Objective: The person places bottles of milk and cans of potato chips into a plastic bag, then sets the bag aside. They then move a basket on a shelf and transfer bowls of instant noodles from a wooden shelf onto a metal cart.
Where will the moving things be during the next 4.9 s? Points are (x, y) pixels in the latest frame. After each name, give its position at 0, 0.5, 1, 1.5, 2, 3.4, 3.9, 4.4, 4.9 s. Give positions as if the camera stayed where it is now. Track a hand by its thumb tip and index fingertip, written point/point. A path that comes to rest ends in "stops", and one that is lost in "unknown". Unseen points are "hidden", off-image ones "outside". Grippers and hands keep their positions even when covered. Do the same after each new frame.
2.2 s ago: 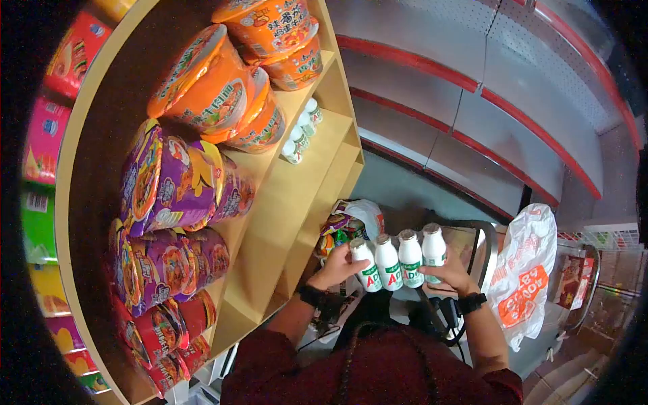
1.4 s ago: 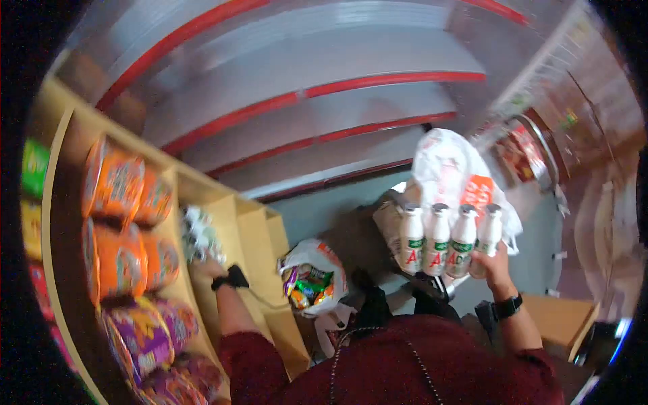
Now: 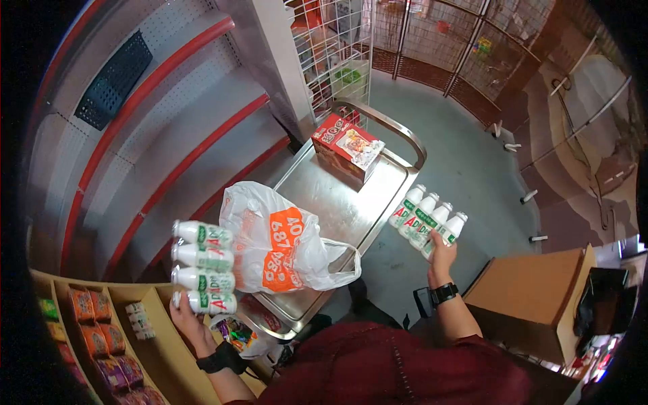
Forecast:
four-pack of white AD milk bottles: (428, 220) (409, 166) (384, 171) (375, 180) (374, 203) stops
four-pack of white AD milk bottles: (205, 267) (248, 224) (316, 171) (336, 167) stops
four-pack of white AD milk bottles: (140, 320) (140, 320) (140, 320) (140, 320) (140, 320) (150, 333) (191, 324) (330, 209) (360, 126)
left hand: (181, 293)/(180, 290) (226, 245)/(220, 243) (315, 173)/(307, 182) (358, 197)/(348, 182) (200, 290)/(198, 284) (153, 338)/(153, 339) (183, 338)/(176, 327) (240, 259)/(244, 249) (217, 315)/(221, 309)
right hand: (435, 231)/(441, 230) (404, 182)/(420, 183) (370, 200)/(394, 196) (361, 212)/(383, 196) (386, 221)/(396, 206) (297, 254)/(290, 241) (231, 318)/(222, 283) (372, 211)/(362, 206) (373, 130)/(365, 133)

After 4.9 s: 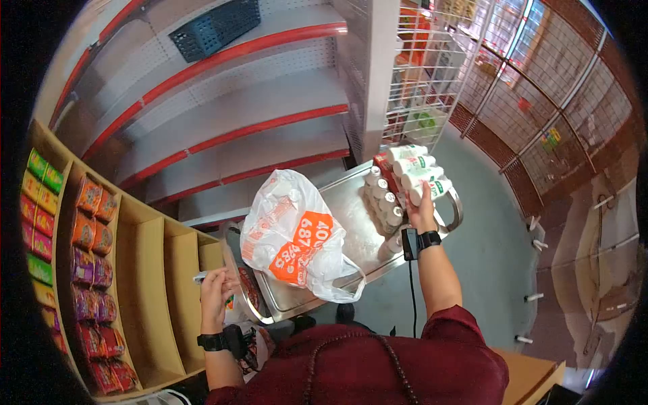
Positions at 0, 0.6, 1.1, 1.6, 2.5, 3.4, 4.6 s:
white plastic bag with orange print: (294, 236) (294, 236) (292, 237) (275, 219) (178, 267) (260, 267) (244, 266)
left hand: (221, 273)/(227, 270) (212, 298)/(218, 294) (191, 340)/(196, 335) (179, 374)/(182, 368) (148, 328)/(135, 305) (257, 328)/(259, 315) (121, 280)/(122, 251)
right hand: (427, 182)/(419, 181) (417, 196)/(411, 192) (317, 296)/(320, 263) (278, 262)/(285, 247) (241, 329)/(233, 325) (285, 327)/(285, 329) (346, 294)/(351, 276)

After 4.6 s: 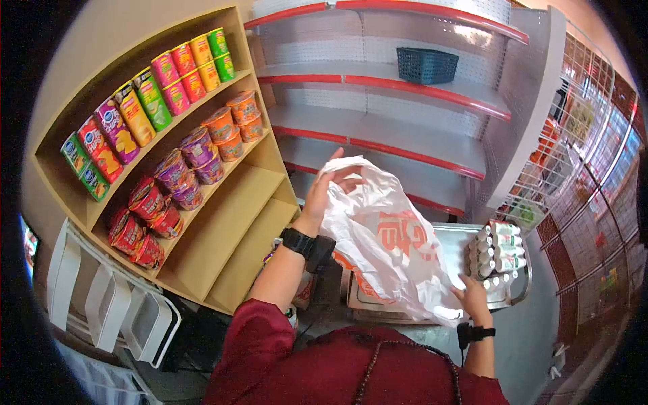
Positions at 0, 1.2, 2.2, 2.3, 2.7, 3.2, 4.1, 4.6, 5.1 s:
white plastic bag with orange print: (387, 238) (415, 255) (365, 241) (355, 238) (322, 230) (308, 215) (319, 202) (318, 200) (314, 203)
steel cart: (440, 268) (440, 268) (415, 258) (405, 257) (376, 249) (367, 248) stops
left hand: (332, 168)/(345, 153) (356, 228)/(355, 236) (333, 236)/(333, 236) (324, 232)/(324, 232) (296, 221)/(296, 222) (275, 194)/(279, 199) (292, 191)/(293, 189) (305, 221)/(304, 216) (220, 169)/(218, 170)
right hand: (452, 292)/(460, 282) (456, 287)/(464, 268) (379, 299)/(387, 291) (369, 296)/(375, 288) (337, 286)/(345, 277) (348, 259)/(356, 259) (340, 240)/(350, 246) (371, 219)/(379, 208) (369, 217)/(374, 212)

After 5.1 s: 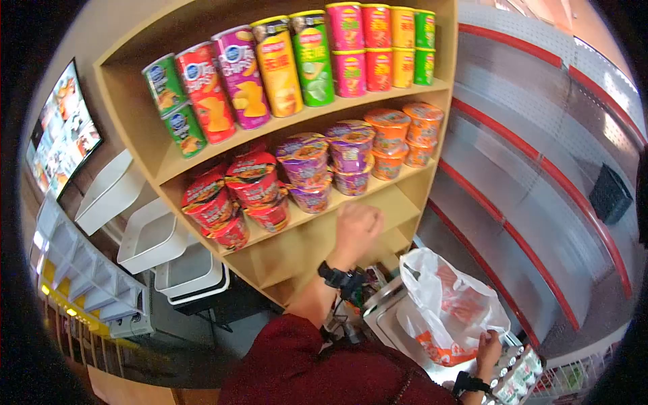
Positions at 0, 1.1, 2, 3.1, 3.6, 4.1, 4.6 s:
white plastic bag with orange print: (453, 307) (447, 308) (459, 321) (460, 327) (453, 317) (450, 317) (447, 321)
stacked pair of short green chip cans: (174, 105) (151, 109) (458, 315) (447, 336) stops
tall red potato chip can: (207, 92) (207, 92) (207, 92) (207, 92) (203, 87) (208, 93) (315, 144)
left hand: (380, 217)/(376, 216) (157, 105)/(143, 105) (453, 324)/(474, 312) (463, 299)/(471, 288) (228, 110)/(184, 105) (219, 94)/(200, 90) (338, 181)/(319, 149)
right hand: (483, 336)/(489, 333) (486, 338)/(492, 336) (498, 352)/(504, 347) (504, 348)/(509, 343) (501, 328)/(506, 322) (499, 328)/(504, 322) (495, 333)/(500, 328)

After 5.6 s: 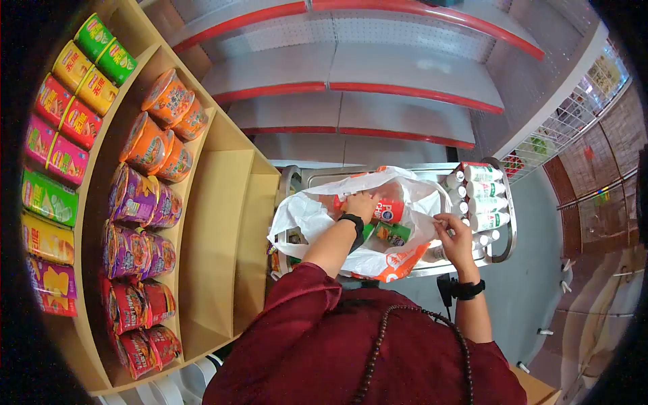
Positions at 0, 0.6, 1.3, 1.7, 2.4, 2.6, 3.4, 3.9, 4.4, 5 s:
white plastic bag with orange print: (364, 223) (359, 231) (356, 236) (356, 235) (364, 243) (363, 240) (354, 238) (347, 244) (351, 246) (357, 248)
tall red potato chip can: hidden hidden hidden hidden (325, 198) (382, 223) (374, 212) stops
tall purple potato chip can: (51, 280) (51, 280) (51, 280) (51, 280) (51, 280) (51, 280) (51, 280) hidden hidden (365, 248)
left hand: (371, 204)/(374, 196) (230, 213)/(219, 196) unknown
right hand: (437, 226)/(438, 218) (432, 204)/(432, 193) (414, 205)/(412, 194) (422, 207)/(422, 198) (428, 224)/(427, 214) (434, 225)/(435, 217) (432, 210)/(432, 202) (418, 208)/(419, 199) (427, 212)/(427, 200) (432, 228)/(430, 219)

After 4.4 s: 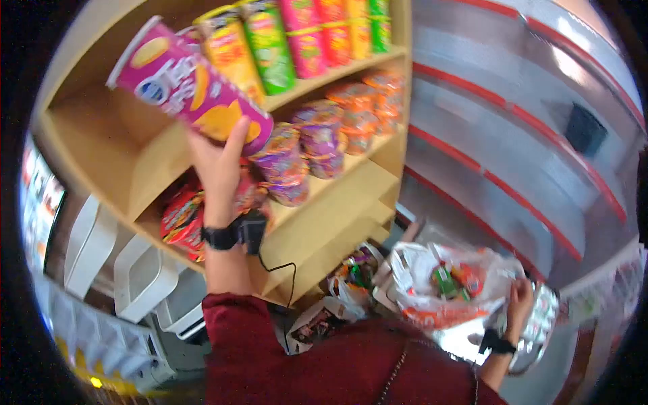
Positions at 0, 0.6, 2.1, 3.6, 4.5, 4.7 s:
white plastic bag with orange print: (451, 286) (462, 285) (472, 271) (472, 282) (447, 277) (452, 274)
tall purple potato chip can: (190, 88) (459, 292) hidden hidden hidden (446, 267)
tall yellow Lay's chip can: (231, 56) (231, 56) (231, 56) (235, 53) (443, 277) (440, 289)
left hand: (250, 120)/(210, 104) (447, 297)/(453, 280) (418, 204)/(421, 195) (374, 271)/(379, 248) (412, 236)/(418, 221) (426, 249)/(432, 229)
right hand: (514, 287)/(518, 279) (515, 296)/(516, 289) (560, 283)/(563, 275) (225, 99)/(255, 65) (452, 301)/(465, 279) (460, 300)/(462, 288)

